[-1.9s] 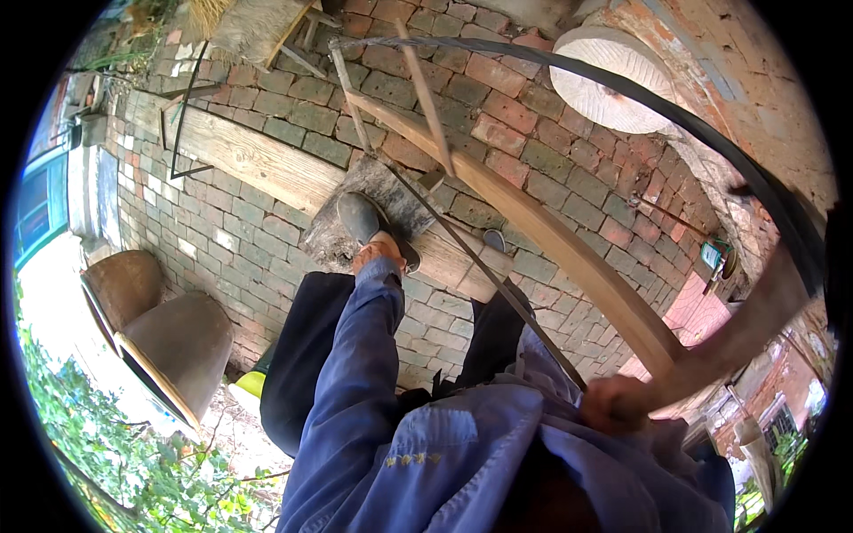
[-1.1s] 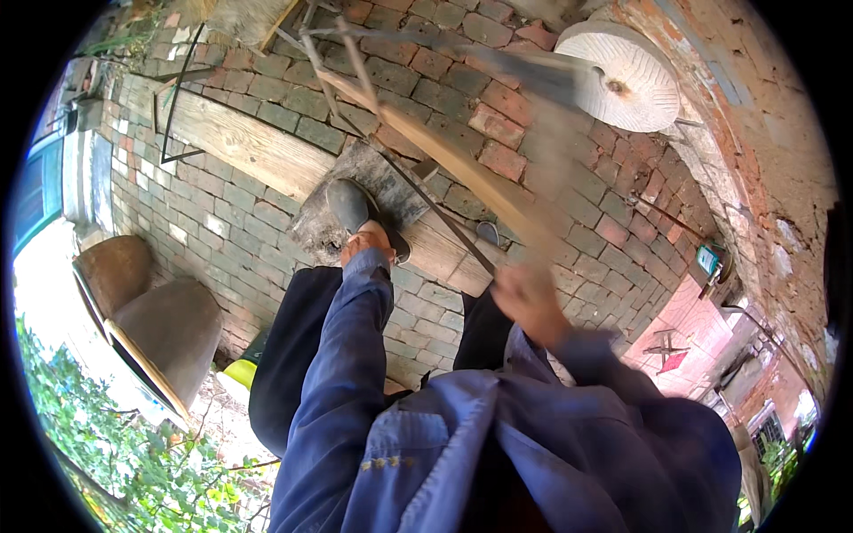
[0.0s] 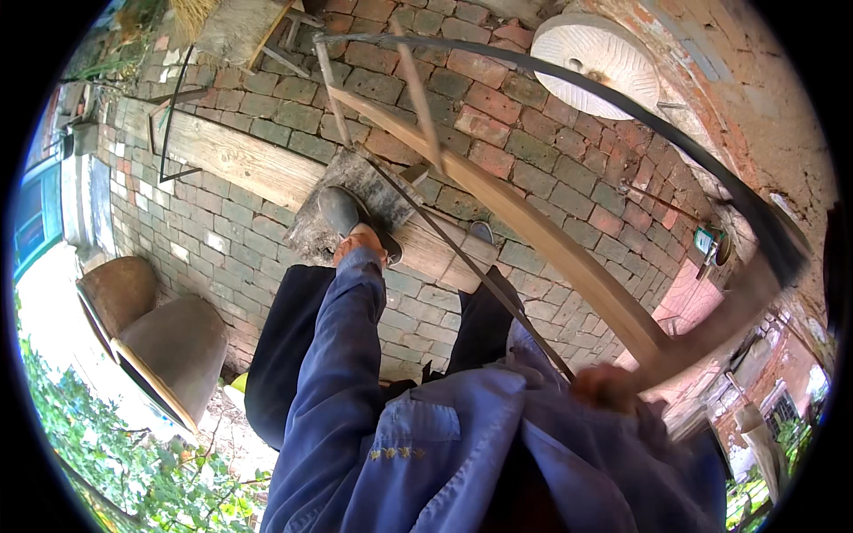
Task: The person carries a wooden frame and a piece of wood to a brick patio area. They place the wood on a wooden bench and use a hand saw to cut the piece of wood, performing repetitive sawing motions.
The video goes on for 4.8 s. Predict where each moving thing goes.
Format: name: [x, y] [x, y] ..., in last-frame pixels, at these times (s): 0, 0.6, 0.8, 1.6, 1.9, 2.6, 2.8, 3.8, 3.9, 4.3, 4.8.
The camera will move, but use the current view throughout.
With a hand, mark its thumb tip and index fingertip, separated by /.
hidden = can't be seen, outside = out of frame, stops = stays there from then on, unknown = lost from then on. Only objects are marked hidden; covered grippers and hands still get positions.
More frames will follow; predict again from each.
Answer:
wooden frame saw: [507, 203] [456, 162] [484, 180] [437, 164] [466, 163] [451, 161] [505, 197] [392, 121] [427, 129] [427, 142] [518, 198]
right hand: [566, 388]/[572, 379] [508, 315]/[520, 314] [578, 379]/[581, 375] [492, 302]/[510, 302] [530, 344]/[543, 343] [501, 307]/[515, 305] [580, 400]/[591, 386] [434, 225]/[447, 225] [476, 265]/[489, 265] [478, 266]/[493, 270] [601, 398]/[599, 396]

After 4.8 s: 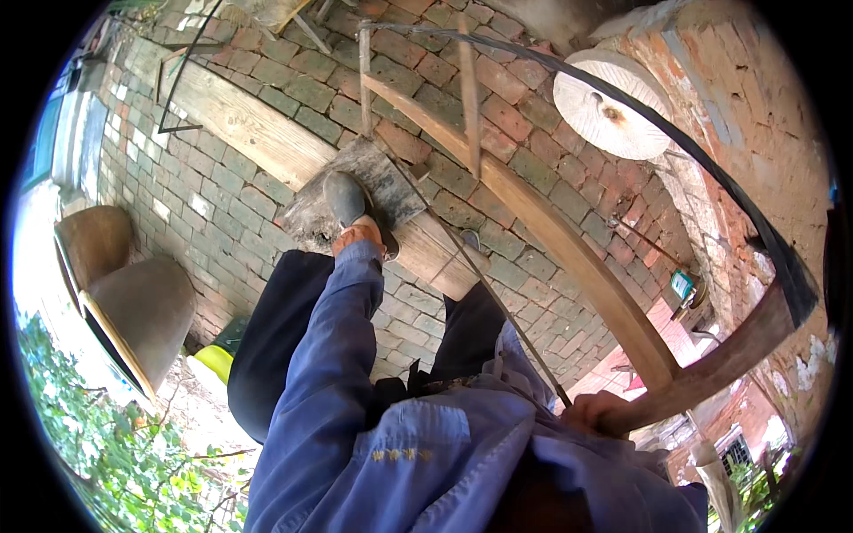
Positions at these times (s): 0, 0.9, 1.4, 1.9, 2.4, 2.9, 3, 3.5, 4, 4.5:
wooden frame saw: [533, 220] [454, 142] [527, 222] [490, 181] [418, 123] [453, 161] [426, 118] [470, 181] [505, 235] [431, 159]
right hand: [585, 416]/[582, 415] [477, 262]/[490, 268] [575, 395]/[574, 403] [521, 334]/[532, 336] [453, 238]/[464, 242] [491, 293]/[508, 295] [450, 233]/[464, 237] [519, 333]/[532, 337] [552, 383]/[553, 393] [473, 284]/[487, 284]

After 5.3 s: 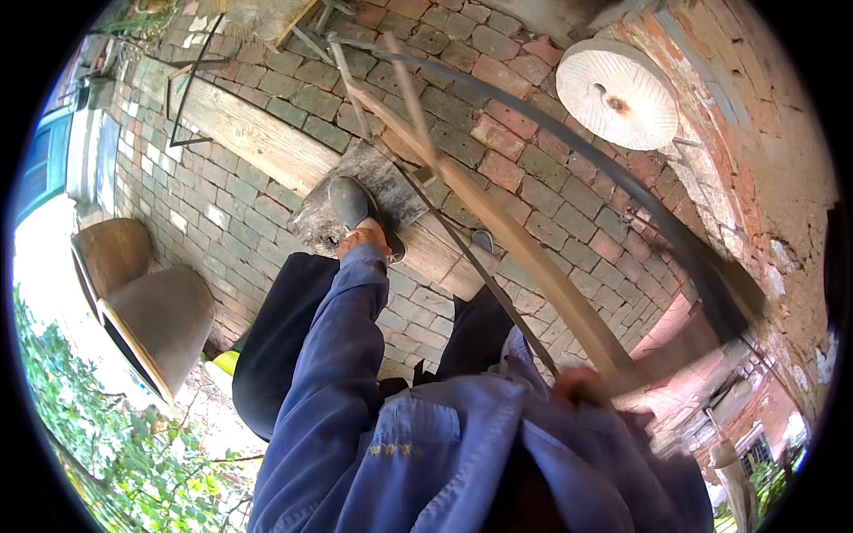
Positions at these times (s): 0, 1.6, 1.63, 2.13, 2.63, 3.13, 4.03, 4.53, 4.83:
wooden frame saw: [493, 216] [450, 181] [428, 156] [514, 229] [415, 150] [520, 222] [419, 143] [495, 196] [442, 157]
left hand: [386, 257]/[349, 239] [384, 250]/[360, 239] [380, 247]/[356, 235] [388, 249]/[362, 239] [387, 248]/[352, 235] [389, 257]/[356, 237] [390, 249]/[361, 233] [388, 256]/[358, 242] [381, 248]/[368, 246]
right hand: [557, 387]/[561, 394] [489, 294]/[503, 297] [467, 265]/[481, 268] [567, 408]/[564, 406] [444, 258]/[454, 260] [559, 390]/[567, 388] [452, 241]/[461, 243] [531, 348]/[546, 350] [468, 265]/[480, 270]

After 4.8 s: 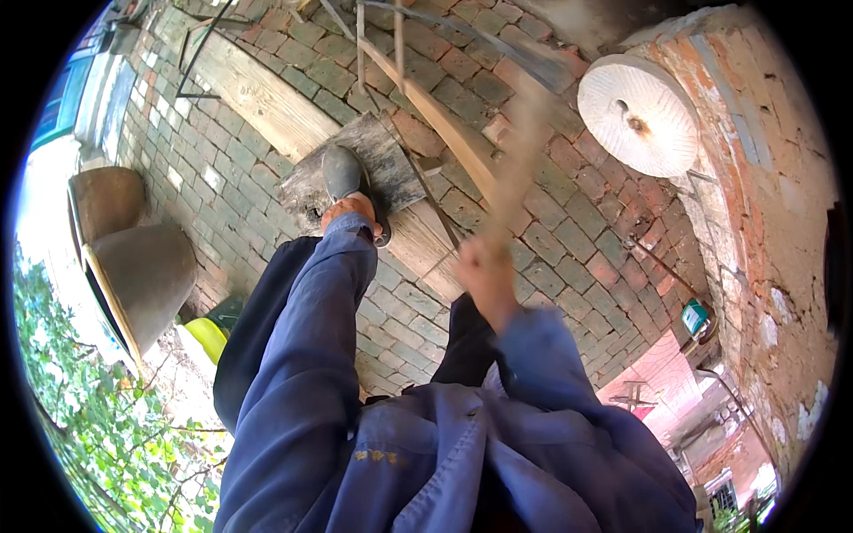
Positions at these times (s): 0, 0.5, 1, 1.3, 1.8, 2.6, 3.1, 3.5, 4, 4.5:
wooden frame saw: [453, 136] [446, 122] [534, 217] [457, 134] [465, 140] [430, 106] [491, 175] [513, 214] [453, 141] [477, 178]
left hand: [371, 229]/[358, 224] [380, 229]/[357, 216] [373, 234]/[348, 220] [378, 233]/[353, 213] [373, 226]/[353, 211] [376, 231]/[349, 211] [371, 233]/[350, 216] [370, 229]/[344, 208] [374, 232]/[350, 212] [378, 231]/[357, 210]
right hand: [462, 260]/[474, 268] [458, 233]/[471, 242] [553, 409]/[563, 411] [461, 260]/[473, 264] [462, 265]/[476, 273] [442, 221]/[453, 228] [501, 338]/[514, 343] [513, 396]/[526, 393] [458, 263]/[469, 265] [478, 294]/[495, 300]

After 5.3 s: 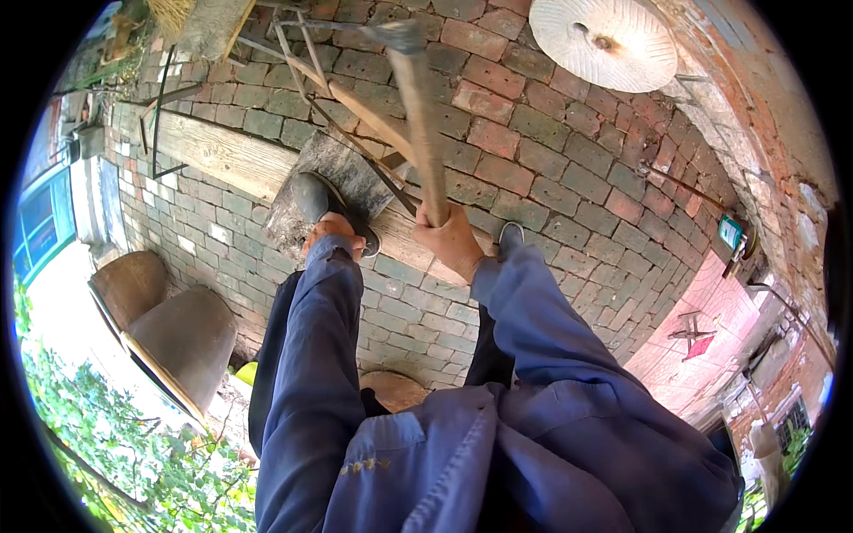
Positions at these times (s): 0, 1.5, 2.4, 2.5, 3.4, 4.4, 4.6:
wooden frame saw: [376, 123] [400, 136] [498, 226] [466, 196] [357, 125] [509, 232] [445, 181]
right hand: [422, 231]/[434, 234] [457, 273]/[471, 277] [591, 426]/[578, 430] [543, 379]/[551, 385] [416, 221]/[429, 219] [570, 400]/[583, 400] [500, 312]/[518, 316]

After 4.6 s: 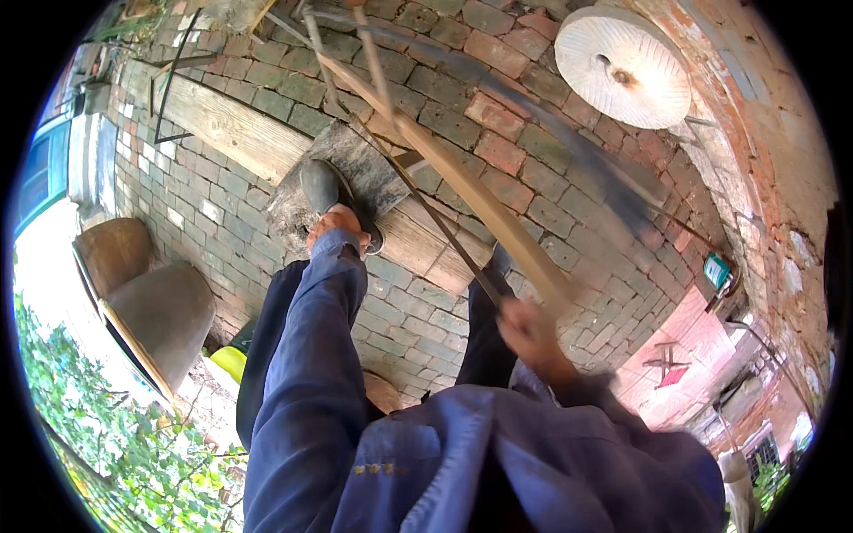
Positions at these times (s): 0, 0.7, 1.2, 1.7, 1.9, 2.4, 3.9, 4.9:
wooden frame saw: [467, 187] [457, 158] [530, 236] [470, 162] [517, 200] [507, 204] [529, 234] [447, 142]
right hand: [501, 322]/[518, 328] [490, 295]/[504, 299] [574, 417]/[572, 416] [514, 339]/[527, 344] [573, 410]/[582, 410] [530, 373]/[548, 382] [567, 431]/[572, 419] [464, 281]/[483, 281]

